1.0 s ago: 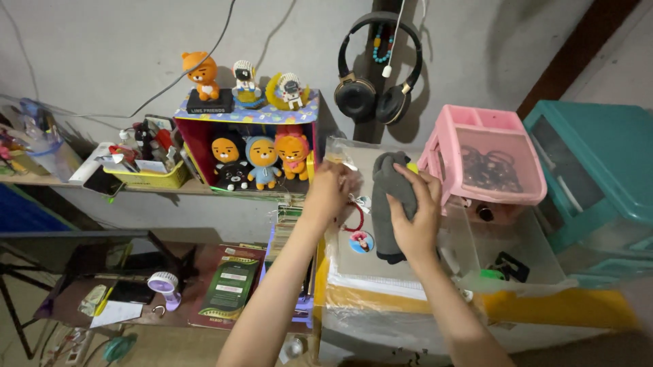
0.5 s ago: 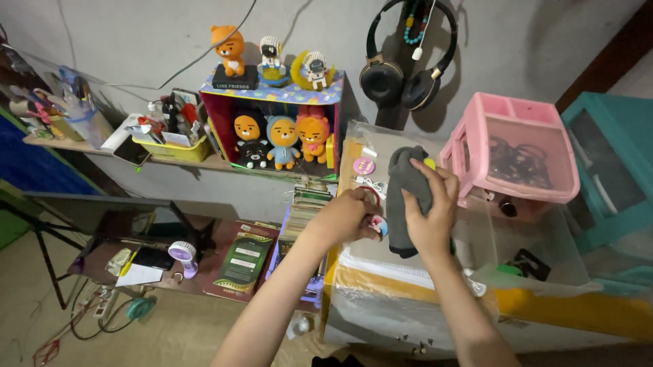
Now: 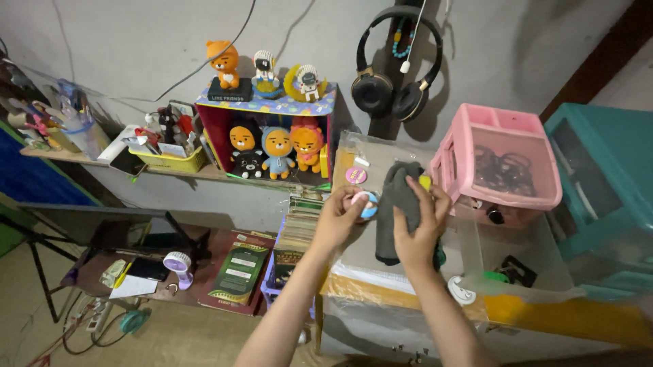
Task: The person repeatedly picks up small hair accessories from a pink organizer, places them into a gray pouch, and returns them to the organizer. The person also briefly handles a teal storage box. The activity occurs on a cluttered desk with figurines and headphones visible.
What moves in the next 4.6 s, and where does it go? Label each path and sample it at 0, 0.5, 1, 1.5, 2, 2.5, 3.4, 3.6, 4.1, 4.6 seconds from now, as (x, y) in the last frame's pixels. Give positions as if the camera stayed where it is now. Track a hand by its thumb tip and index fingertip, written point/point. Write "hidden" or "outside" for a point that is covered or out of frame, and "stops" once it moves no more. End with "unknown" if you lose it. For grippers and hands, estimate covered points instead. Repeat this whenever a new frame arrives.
gray cloth with yellow patch: (398, 209) (384, 206) (379, 209) (385, 209) (387, 209) (398, 196) (372, 167) (364, 179) (475, 249) (534, 317)
blue and pink round badge: (364, 205) (357, 198) (351, 191) (357, 199) (363, 207) (346, 171) hidden hidden (368, 173) (368, 173)
left hand: (370, 197)/(367, 190) (356, 206)/(358, 182) (341, 199)/(338, 175) (362, 213)/(363, 185) (361, 208)/(359, 186) (347, 173)/(343, 163) (349, 157)/(351, 150) (350, 163)/(357, 153) (419, 258)/(421, 253) (465, 308)/(466, 270)
right hand: (393, 207)/(407, 180) (377, 217)/(368, 187) (375, 226)/(360, 207) (381, 216)/(369, 195) (385, 218)/(379, 192) (395, 186)/(408, 156) (371, 156)/(385, 131) (363, 164)/(375, 135) (477, 225)/(512, 188) (546, 328)/(571, 303)

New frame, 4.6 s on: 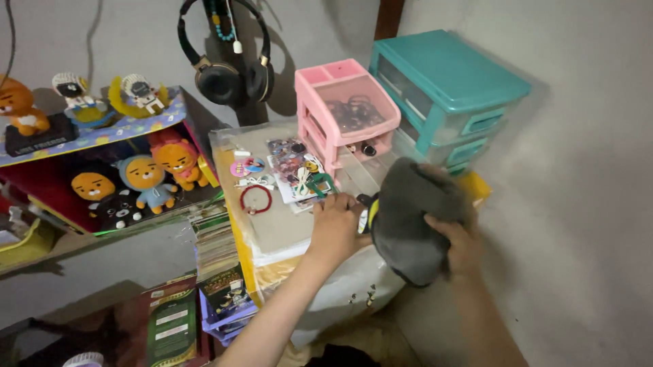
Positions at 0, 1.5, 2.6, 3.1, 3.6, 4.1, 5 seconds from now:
gray cloth with yellow patch: (413, 219) (277, 173) (258, 185) (259, 183) (266, 179) (275, 176) (276, 173)
black and white round badge: (362, 219) (242, 170) (225, 161) (231, 166) (236, 170) (230, 159) hidden
left hand: (372, 240)/(361, 211) (223, 171)/(232, 160) (214, 175)/(223, 159) (220, 167)/(237, 153) (244, 177)/(228, 157) (240, 161)/(238, 152) (246, 155)/(238, 146)
right hand: (422, 222)/(430, 196) (271, 166)/(263, 130) (253, 191)/(240, 168) (255, 189)/(242, 164) (260, 175)/(253, 146) (269, 163)/(273, 140) (271, 162)/(274, 136)

